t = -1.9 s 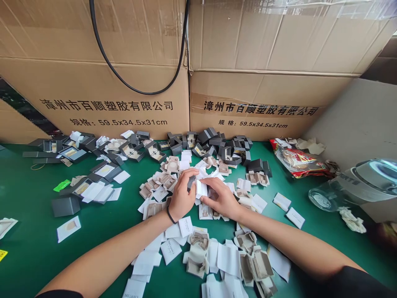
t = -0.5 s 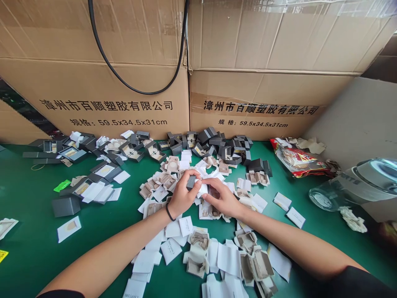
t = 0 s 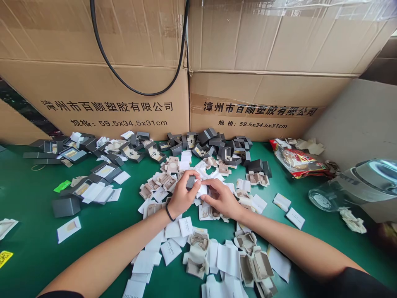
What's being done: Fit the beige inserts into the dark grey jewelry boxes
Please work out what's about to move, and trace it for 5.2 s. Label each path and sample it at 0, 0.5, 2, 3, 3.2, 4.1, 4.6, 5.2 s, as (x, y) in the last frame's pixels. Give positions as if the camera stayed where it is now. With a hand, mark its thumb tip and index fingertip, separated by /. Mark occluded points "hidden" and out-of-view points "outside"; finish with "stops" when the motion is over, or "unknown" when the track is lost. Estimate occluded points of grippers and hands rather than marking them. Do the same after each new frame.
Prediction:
right hand: (202, 197)/(200, 184) (205, 191)/(200, 184) (203, 194)/(200, 185) (200, 199)/(198, 184) (200, 198)/(198, 184) (202, 196)/(197, 188) (201, 196)/(197, 191) (202, 197)/(197, 194)

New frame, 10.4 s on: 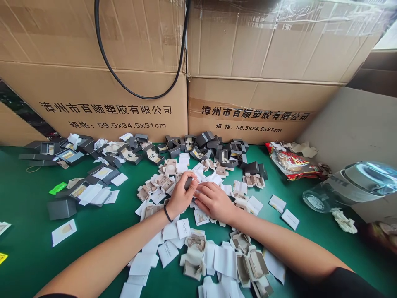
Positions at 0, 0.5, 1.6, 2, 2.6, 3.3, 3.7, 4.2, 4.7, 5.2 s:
dark grey jewelry box: (189, 184) (189, 184) (189, 184) (189, 183) (189, 183) (192, 185) (192, 187) (191, 188) (196, 204) (202, 193)
small white card: hidden hidden hidden hidden hidden hidden hidden (202, 196) (203, 205) (207, 200)
left hand: (195, 181)/(196, 180) (197, 181)/(197, 181) (197, 181)/(197, 180) (197, 180)/(197, 180) (197, 180)/(196, 179) (198, 183)/(199, 181) (200, 185)/(199, 182) (198, 187)/(198, 183) (205, 213)/(208, 201) (205, 196)/(207, 180)
right hand: (197, 202)/(193, 197) (197, 200)/(193, 198) (198, 200)/(194, 198) (198, 200)/(194, 196) (198, 200)/(192, 196) (198, 200)/(198, 201) (198, 199)/(195, 198) (197, 201)/(193, 193) (202, 190)/(198, 194) (204, 186)/(201, 187)

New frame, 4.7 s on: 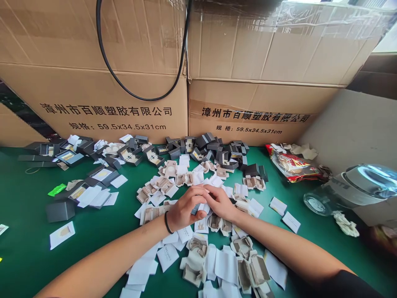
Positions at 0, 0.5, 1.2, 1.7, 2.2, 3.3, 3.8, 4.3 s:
dark grey jewelry box: (196, 206) (202, 195) (195, 192) (197, 198) (196, 197) (200, 195) (204, 189) (200, 191)
small white card: (203, 208) (207, 203) hidden hidden hidden (207, 194) (207, 188) hidden
left hand: (205, 216)/(208, 204) (205, 199)/(207, 182) (198, 192)/(202, 181) (199, 197)/(206, 189) (199, 196)/(202, 188) (199, 195)/(202, 190) (199, 193)/(202, 181) (198, 192)/(201, 184)
right hand: (202, 192)/(198, 196) (204, 188)/(201, 189) (202, 191)/(197, 192) (201, 194)/(199, 195) (198, 199)/(198, 194) (200, 196)/(202, 185) (208, 190)/(207, 181) (207, 197)/(202, 190)

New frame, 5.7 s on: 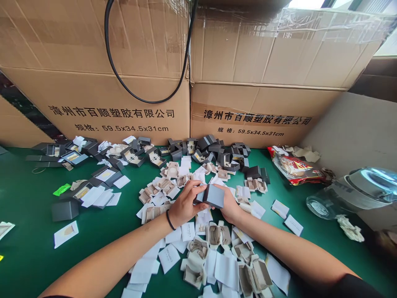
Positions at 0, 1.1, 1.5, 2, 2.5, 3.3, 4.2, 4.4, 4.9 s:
dark grey jewelry box: (210, 196) (199, 183) (210, 179) (215, 170) stops
left hand: (207, 208)/(207, 188) (196, 183)/(190, 172) (205, 192)/(199, 171) (201, 186)/(203, 175) (178, 164)/(182, 165) (189, 171)/(191, 174) (198, 186)/(203, 193) (190, 174)/(197, 178) (169, 166)/(171, 166)
right hand: (206, 195)/(210, 196) (205, 195)/(209, 172) (215, 182)/(215, 171) (222, 170)/(225, 163) (214, 186)/(209, 172) (191, 223)/(188, 208) (186, 226)/(186, 218) (187, 228)/(185, 228) (199, 201)/(192, 198)

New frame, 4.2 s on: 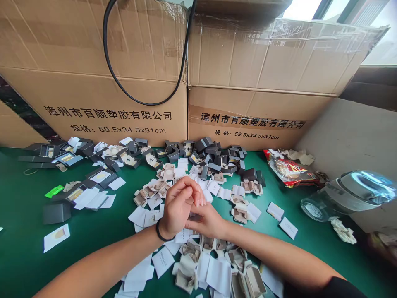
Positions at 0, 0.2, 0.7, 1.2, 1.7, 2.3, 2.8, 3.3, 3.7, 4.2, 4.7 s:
dark grey jewelry box with beige insert: (152, 159) (152, 159) (152, 159) (156, 164) (199, 176) (202, 188) (201, 192) (184, 183) stops
left hand: (193, 188)/(197, 195) (185, 176)/(191, 180) (165, 168)/(167, 168) (162, 168)/(162, 162) (196, 196)/(206, 195) (193, 183)/(199, 176) (198, 197)/(201, 187) (183, 174)/(186, 177) (183, 174)/(186, 176) (183, 175)/(187, 176) (183, 176)/(192, 180)
right hand: (180, 228)/(181, 220) (181, 230)/(179, 230) (195, 203)/(188, 200) (195, 204)/(188, 202) (211, 182)/(208, 175) (204, 188)/(205, 185) (206, 193)/(205, 196) (205, 191)/(199, 178) (208, 188)/(204, 178) (212, 193)/(204, 183) (216, 183)/(218, 172)

